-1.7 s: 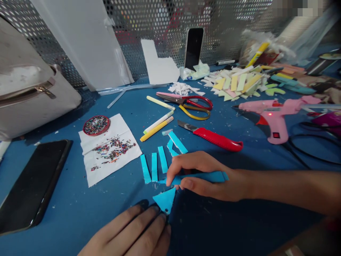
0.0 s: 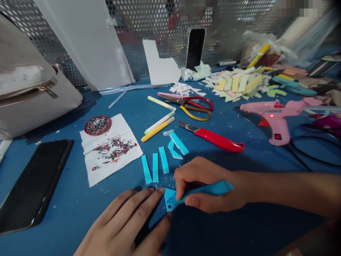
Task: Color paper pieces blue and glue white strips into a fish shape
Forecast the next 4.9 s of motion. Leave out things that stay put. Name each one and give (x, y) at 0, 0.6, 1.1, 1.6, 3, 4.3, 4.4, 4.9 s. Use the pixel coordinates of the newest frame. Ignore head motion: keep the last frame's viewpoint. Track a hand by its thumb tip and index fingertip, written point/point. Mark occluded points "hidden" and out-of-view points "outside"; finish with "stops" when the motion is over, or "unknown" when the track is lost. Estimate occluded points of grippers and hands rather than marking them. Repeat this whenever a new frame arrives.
blue marker: (202, 193) (226, 213) outside outside outside (210, 253) (210, 252) (212, 254)
blue paper triangle with a dot: (170, 198) (175, 195) (179, 195) (196, 147) (195, 146) (194, 144) stops
left hand: (162, 243)/(170, 220) (164, 242)/(179, 218) (175, 252)/(186, 215) (199, 182)/(204, 160) (211, 140)/(212, 131) (214, 137)/(211, 127) (212, 130)/(209, 121) (194, 82)/(191, 73)
right hand: (185, 209)/(181, 203) (224, 242)/(197, 218) outside outside outside outside outside outside

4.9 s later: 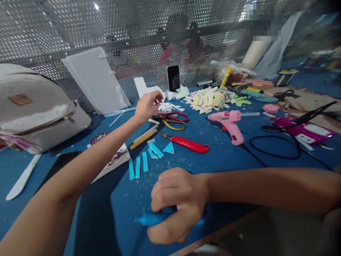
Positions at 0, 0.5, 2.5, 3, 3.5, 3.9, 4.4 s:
blue marker: (165, 218) (164, 218) (171, 189) (171, 191) (174, 194) (176, 193) (167, 184)
blue paper strip: (156, 149) (157, 150) hidden (150, 198) stops
left hand: (167, 104)/(165, 97) (157, 146)/(158, 140) unknown
right hand: (163, 241)/(151, 235) (162, 240)/(151, 235) (150, 191)/(157, 193) (151, 193)/(159, 194) (155, 198)/(160, 196) (156, 199)/(162, 195) (151, 188)/(156, 190)

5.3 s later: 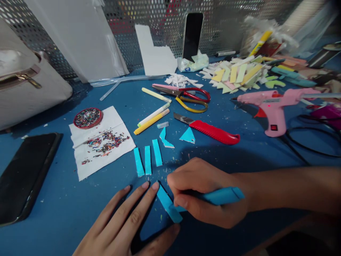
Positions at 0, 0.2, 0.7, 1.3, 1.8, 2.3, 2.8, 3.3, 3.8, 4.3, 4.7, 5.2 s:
blue marker: (209, 199) (209, 198) (209, 198) (211, 196) (208, 192) (209, 192) (211, 196) (212, 196) (212, 200) (212, 203) (214, 210) (210, 207)
left hand: (147, 227)/(178, 225) (149, 227)/(178, 224) (148, 229)/(176, 226) (149, 226)/(177, 222) (148, 231)/(177, 227) (151, 231)/(178, 226) (145, 227)/(179, 225) (150, 230)/(179, 226) (156, 231)/(179, 222) (153, 228)/(179, 223) (153, 229)/(176, 217) (149, 228)/(179, 226)
right hand: (178, 205)/(187, 206) (178, 203)/(187, 205) (178, 207)/(188, 207) (178, 205)/(190, 206) (177, 204)/(190, 205) (179, 201)/(192, 202) (179, 200)/(194, 203) (180, 201)/(197, 202) (177, 210)/(201, 203) (177, 208)/(198, 205) (178, 215)/(199, 209) (178, 212)/(198, 207)

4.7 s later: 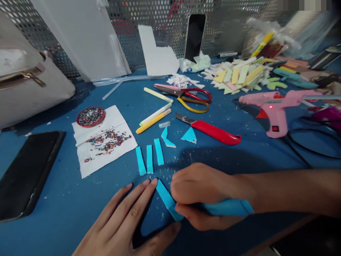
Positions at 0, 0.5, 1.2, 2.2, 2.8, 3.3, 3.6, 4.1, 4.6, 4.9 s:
blue marker: (215, 208) (211, 205) (206, 194) (206, 189) (203, 184) (203, 185) (207, 183) (204, 178) (197, 171) (196, 180)
left hand: (154, 226)/(177, 215) (150, 225)/(180, 224) (154, 226)/(183, 222) (153, 222)/(176, 212) (154, 222)/(182, 220) (153, 222)/(183, 221) (154, 223)/(183, 221) (154, 223)/(182, 219) (152, 221)/(179, 217) (152, 218)/(178, 213)
right hand: (180, 213)/(201, 207) (180, 210)/(200, 205) (175, 199)/(189, 197) (173, 201)/(184, 197) (175, 195)/(188, 190) (174, 192)/(189, 187) (174, 192)/(191, 189) (173, 188)/(192, 188) (169, 182)/(185, 180) (170, 185)/(184, 181)

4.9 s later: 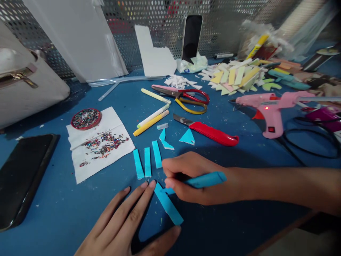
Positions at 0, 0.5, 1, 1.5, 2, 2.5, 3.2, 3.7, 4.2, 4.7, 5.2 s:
blue marker: (194, 183) (197, 186) (196, 184) (194, 184) (194, 178) (196, 177) (193, 175) (193, 178) (191, 183) (191, 181) (193, 186)
left hand: (150, 224)/(177, 218) (149, 228)/(179, 224) (150, 231)/(180, 227) (154, 237)/(179, 226) (154, 236)/(179, 225) (151, 233)/(179, 224) (153, 235)/(178, 225) (152, 234)/(179, 226) (152, 234)/(179, 224) (147, 229)/(178, 226) (148, 231)/(180, 227)
right hand: (169, 190)/(183, 185) (169, 192)/(181, 187) (168, 191)/(182, 188) (166, 192)/(177, 186) (165, 187)/(177, 185) (166, 184)/(180, 185) (166, 177)/(180, 182) (165, 183)/(180, 182) (165, 195)/(175, 190) (165, 192)/(178, 188) (167, 196)/(178, 190)

